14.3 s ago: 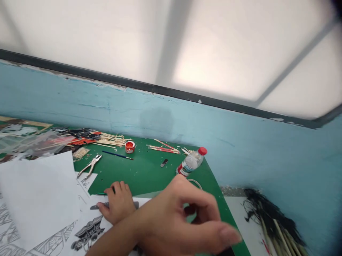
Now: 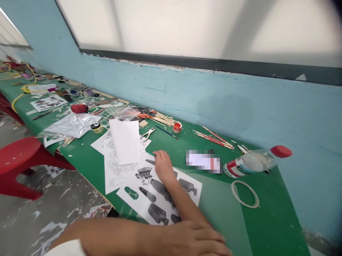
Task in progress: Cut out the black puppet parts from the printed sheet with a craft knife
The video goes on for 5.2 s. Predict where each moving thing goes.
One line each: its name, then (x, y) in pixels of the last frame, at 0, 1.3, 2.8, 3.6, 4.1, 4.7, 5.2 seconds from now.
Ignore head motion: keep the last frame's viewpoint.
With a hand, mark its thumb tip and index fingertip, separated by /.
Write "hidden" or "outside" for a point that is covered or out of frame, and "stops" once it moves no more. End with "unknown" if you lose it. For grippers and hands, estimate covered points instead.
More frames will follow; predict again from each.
left hand: outside (166, 213)/(169, 199) (178, 215)/(178, 211) (178, 215)/(176, 210) (179, 215)/(176, 210) (177, 218)/(172, 209) (175, 222)/(172, 208)
right hand: (151, 159)/(153, 153) (151, 159)/(154, 154) (159, 158)/(154, 155) (159, 164)/(155, 159) (159, 165)/(155, 159) (157, 165)/(154, 159) (153, 161)/(156, 157)

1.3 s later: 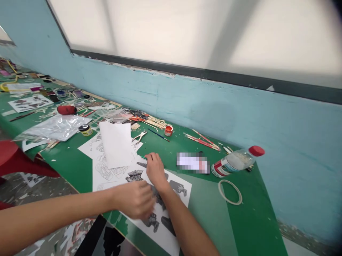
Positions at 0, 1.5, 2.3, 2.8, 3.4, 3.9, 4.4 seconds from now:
left hand: (156, 215)/(160, 201) (168, 216)/(169, 213) (168, 217)/(166, 211) (169, 217)/(167, 212) (168, 219)/(162, 210) (165, 223)/(162, 210) (163, 221)/(165, 210)
right hand: (143, 161)/(145, 156) (151, 160)/(146, 157) (151, 166)/(147, 161) (151, 167)/(147, 161) (149, 167)/(146, 161) (145, 163)/(147, 160) (147, 163)/(149, 158)

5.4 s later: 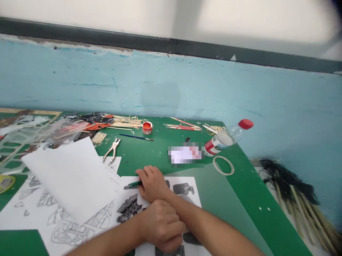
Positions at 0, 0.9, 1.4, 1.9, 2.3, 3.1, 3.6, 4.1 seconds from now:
green pencil-shaped craft knife: (139, 183) (140, 182) (139, 182) (142, 181) (140, 181) (155, 166) (157, 159) (154, 159)
left hand: (192, 250)/(180, 232) (189, 243)/(181, 229) (189, 247)/(182, 231) (189, 241)/(183, 230) (189, 237)/(183, 228) (188, 240)/(178, 231) (183, 234)/(178, 224) (179, 223)/(178, 211)
right hand: (140, 183)/(137, 175) (142, 180)/(136, 173) (142, 181)/(136, 175) (142, 181)/(136, 174) (141, 177)/(136, 175) (144, 162)/(146, 167) (145, 157)/(144, 158) (145, 157)/(143, 157)

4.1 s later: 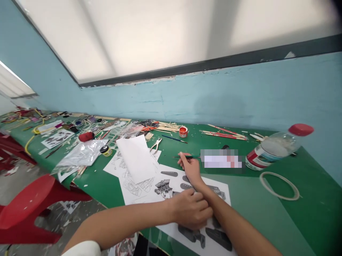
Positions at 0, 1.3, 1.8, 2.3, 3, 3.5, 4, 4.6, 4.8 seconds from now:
green pencil-shaped craft knife: (187, 157) (187, 158) (188, 158) (189, 159) (185, 157) (184, 157) (182, 158) (182, 168) (184, 169)
left hand: (206, 221)/(205, 210) (188, 198)/(187, 185) (188, 203)/(187, 185) (189, 205)/(188, 184) (190, 199)/(190, 186) (185, 191)/(183, 180) stops
right hand: (179, 154)/(178, 154) (179, 154)/(177, 155) (182, 153)/(180, 159) (182, 154)/(180, 161) (176, 155)/(177, 152) (174, 155)/(175, 151) (172, 158)/(173, 153) (172, 161)/(173, 157) (173, 161)/(174, 157)

